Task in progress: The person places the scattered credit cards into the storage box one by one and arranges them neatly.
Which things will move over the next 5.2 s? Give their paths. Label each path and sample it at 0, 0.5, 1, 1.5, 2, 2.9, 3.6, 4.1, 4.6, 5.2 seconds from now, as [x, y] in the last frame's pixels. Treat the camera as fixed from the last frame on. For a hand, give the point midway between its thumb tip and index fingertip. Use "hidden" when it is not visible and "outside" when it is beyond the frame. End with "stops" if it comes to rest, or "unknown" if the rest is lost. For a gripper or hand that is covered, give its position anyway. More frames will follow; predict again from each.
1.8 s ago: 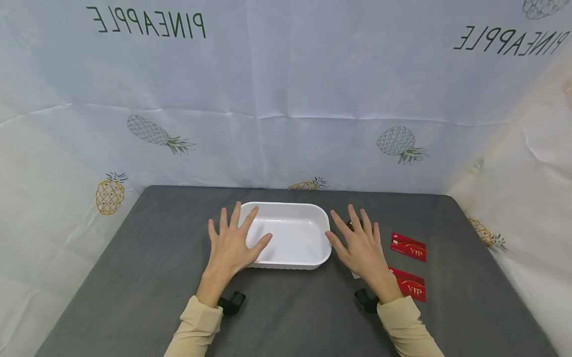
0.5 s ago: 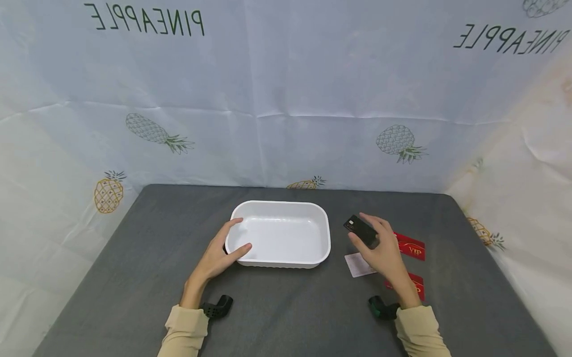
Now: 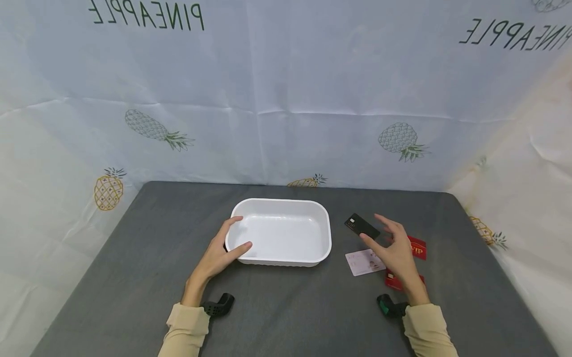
black credit card: [362, 228] [362, 228] [359, 228] [358, 226] [357, 226] [357, 229] [334, 211] [290, 212] [267, 220] [259, 222]
right hand: [372, 228] [374, 233] [371, 237] [370, 234] [370, 234] [366, 235] [344, 215] [299, 215] [274, 223] [265, 224]

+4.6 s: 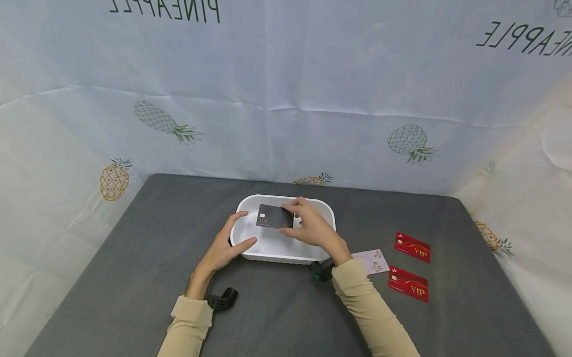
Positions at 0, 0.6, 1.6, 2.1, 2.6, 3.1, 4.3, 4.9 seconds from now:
right hand: [280, 220] [271, 221] [268, 224] [268, 225] [269, 224] [271, 219] [299, 237] [332, 256]

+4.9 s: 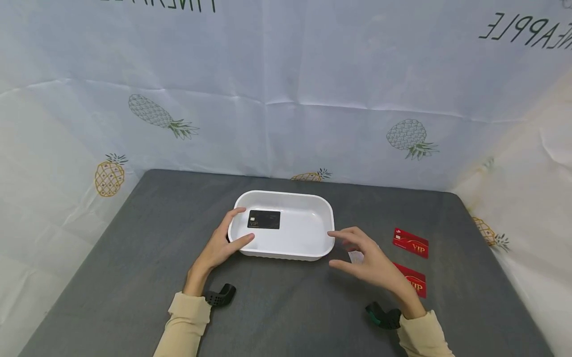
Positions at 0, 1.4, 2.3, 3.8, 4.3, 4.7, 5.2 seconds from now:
pink floral credit card: [358, 257] [367, 258] [369, 258] [356, 235] [338, 220] [315, 214] [300, 215]
right hand: [330, 252] [371, 260] [374, 262] [360, 240] [341, 225] [317, 220] [304, 220]

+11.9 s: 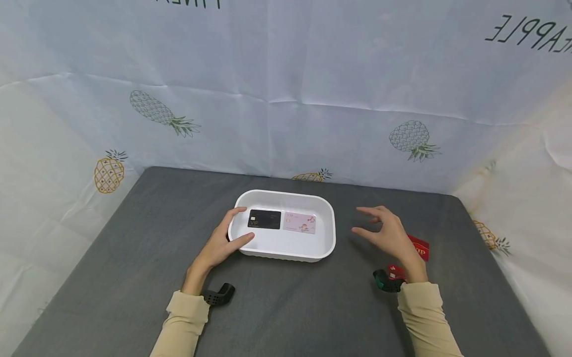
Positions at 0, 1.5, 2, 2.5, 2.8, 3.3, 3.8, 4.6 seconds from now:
red VIP card: [419, 247] [411, 244] [411, 243] [412, 241] [412, 242] [411, 243] [411, 244] [402, 236]
right hand: [357, 222] [414, 246] [417, 246] [417, 246] [416, 246] [416, 247] [415, 248] [405, 240]

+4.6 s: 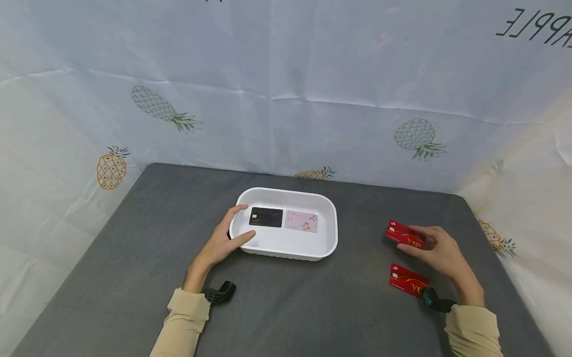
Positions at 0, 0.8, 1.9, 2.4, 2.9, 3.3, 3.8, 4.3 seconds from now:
red VIP card: [406, 236] [382, 230] [313, 224] [287, 228] [272, 233] [267, 237] [262, 236] [262, 235]
right hand: [408, 240] [385, 233] [313, 229] [285, 231] [270, 236] [265, 240] [260, 239] [259, 238]

